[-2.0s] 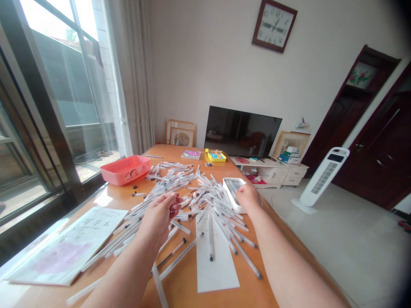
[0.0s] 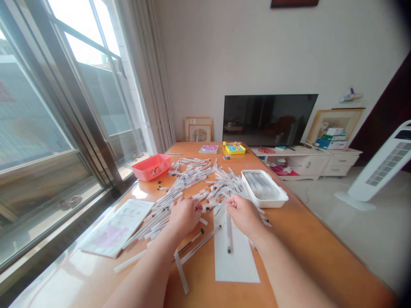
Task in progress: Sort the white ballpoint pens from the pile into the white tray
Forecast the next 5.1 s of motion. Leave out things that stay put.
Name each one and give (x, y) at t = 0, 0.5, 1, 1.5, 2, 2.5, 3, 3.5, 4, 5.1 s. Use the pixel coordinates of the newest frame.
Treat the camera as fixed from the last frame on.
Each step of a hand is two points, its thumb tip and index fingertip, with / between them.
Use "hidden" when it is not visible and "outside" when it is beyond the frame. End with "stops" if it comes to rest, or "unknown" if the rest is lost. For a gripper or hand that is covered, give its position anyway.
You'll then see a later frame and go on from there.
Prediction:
white translucent pen barrel: hidden hidden hidden hidden hidden hidden (212, 199) (204, 192) (197, 190) (199, 205)
thin ink refill: (225, 201) (226, 199) (226, 198) (229, 197) (229, 196) (225, 199) (220, 201) (214, 200) (222, 200) (223, 204)
left hand: (198, 210)/(201, 211) (205, 211)/(209, 211) (204, 210)/(209, 208) (205, 207)/(209, 206) (203, 205)/(207, 206) (202, 206)/(206, 204) (210, 200)/(213, 190) (209, 191)/(212, 195) (199, 198)/(201, 197) (200, 209)/(196, 213)
right hand: (230, 206)/(229, 209) (231, 201)/(229, 205) (232, 199)/(231, 203) (234, 197)/(232, 201) (234, 196)/(233, 200) (231, 199)/(229, 203) (225, 203)/(221, 201) (218, 204)/(213, 201) (230, 200)/(227, 199) (231, 198)/(229, 202)

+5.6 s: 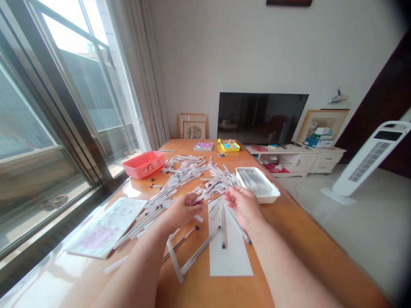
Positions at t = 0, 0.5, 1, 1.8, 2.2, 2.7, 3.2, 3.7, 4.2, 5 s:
white translucent pen barrel: (195, 203) (184, 222) (181, 227) (177, 230) (175, 233) (177, 231) (173, 230) (172, 229) (183, 218) (191, 215)
thin ink refill: (217, 198) (226, 188) (223, 189) (221, 193) (211, 200) (204, 201) hidden hidden hidden hidden
small black pen tip: (197, 228) (197, 228) (197, 228) (197, 228) (197, 228) (197, 228) (197, 228) (197, 226) (217, 196) (214, 200)
left hand: (207, 207)/(200, 209) (202, 194)/(203, 208) (203, 197)/(203, 209) (206, 202)/(204, 211) (206, 203)/(205, 212) (204, 199)/(205, 207) (198, 195)/(199, 204) (194, 193)/(196, 200) (203, 199)/(204, 208) (207, 203)/(208, 211)
right hand: (230, 187)/(230, 189) (244, 180)/(244, 180) (239, 181)/(237, 182) (237, 184)/(241, 182) (220, 192)/(222, 192) (211, 204)/(204, 194) (206, 206)/(202, 205) (199, 223)/(197, 225) (218, 196)/(218, 195) (216, 201)/(214, 198)

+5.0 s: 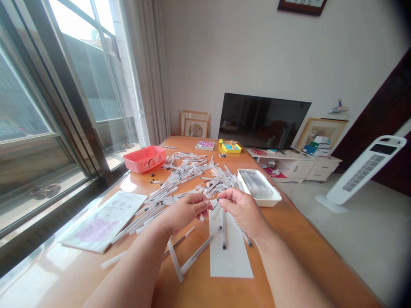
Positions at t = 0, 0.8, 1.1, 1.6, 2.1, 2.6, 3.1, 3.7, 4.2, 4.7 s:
white translucent pen barrel: (195, 213) (195, 213) (195, 214) (196, 215) (207, 208) (209, 207) (208, 207) (210, 205) (211, 204) (213, 203)
right hand: (220, 201)/(218, 198) (219, 202)/(217, 198) (218, 202)/(217, 200) (219, 202)/(219, 206) (223, 194)/(225, 211) (220, 199)/(226, 212) (220, 199)/(225, 210) (221, 199)/(224, 210) (223, 195)/(224, 207) (220, 197)/(227, 210)

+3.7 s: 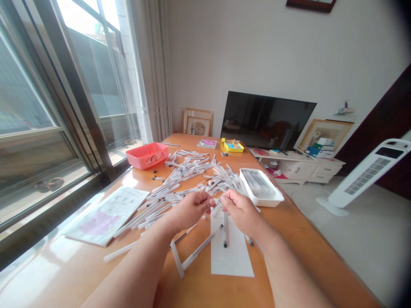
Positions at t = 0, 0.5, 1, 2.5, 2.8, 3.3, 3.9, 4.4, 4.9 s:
white translucent pen barrel: (213, 203) (214, 201) (215, 201) (217, 195) (216, 197) (234, 206) (236, 206) (232, 199) (223, 203)
left hand: (214, 203)/(213, 210) (216, 203)/(213, 211) (217, 205)/(215, 210) (212, 198)/(214, 200) (215, 198)/(216, 197) (193, 190)/(195, 189) (201, 204)/(201, 207) (203, 186)/(202, 180) (208, 185)/(203, 185)
right hand: (225, 197)/(227, 208) (226, 193)/(226, 205) (223, 195)/(230, 208) (230, 187)/(225, 200) (223, 191)/(217, 194) (240, 184)/(234, 189) (242, 183)/(236, 188) (242, 183)/(236, 188) (238, 185)/(236, 193)

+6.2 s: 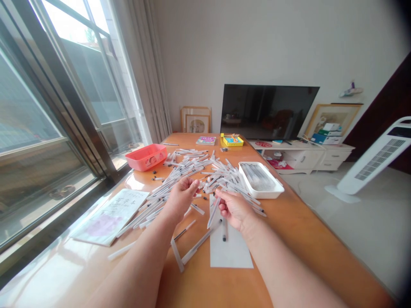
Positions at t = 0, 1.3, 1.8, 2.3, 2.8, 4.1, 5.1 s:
white translucent pen barrel: (213, 213) (217, 196) (209, 192) (203, 189) (203, 189) (204, 188) (219, 172)
left hand: (201, 180)/(198, 188) (197, 181)/(195, 190) (192, 178)/(191, 185) (196, 178)/(198, 181) (198, 180)/(199, 181) (196, 179)/(198, 181) (211, 192)/(208, 192)
right hand: (216, 190)/(218, 196) (235, 177)/(235, 179) (216, 188)/(218, 190) (208, 197)/(205, 194) (208, 198)/(206, 196) (213, 191)/(211, 193) (213, 189)/(210, 188)

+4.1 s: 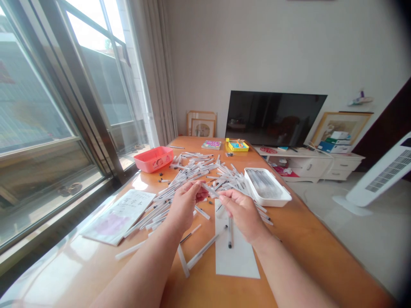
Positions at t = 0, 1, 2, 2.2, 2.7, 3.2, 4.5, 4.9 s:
white translucent pen barrel: (213, 192) (228, 178) hidden hidden hidden hidden hidden hidden
thin ink refill: hidden hidden hidden hidden (266, 182) (266, 176) (220, 199) (221, 202)
left hand: (204, 184)/(206, 185) (219, 198)/(216, 198) (203, 184)/(203, 189) (203, 184)/(202, 188) (200, 182)/(199, 187) (194, 180)/(193, 184) (208, 200)/(211, 200) (199, 195)/(204, 193)
right hand: (221, 197)/(219, 198) (222, 194)/(218, 193) (276, 185)/(275, 187) (271, 185)/(271, 187) (272, 186)/(269, 186) (269, 181)/(266, 181) (229, 200)/(225, 201) (228, 204)/(224, 204)

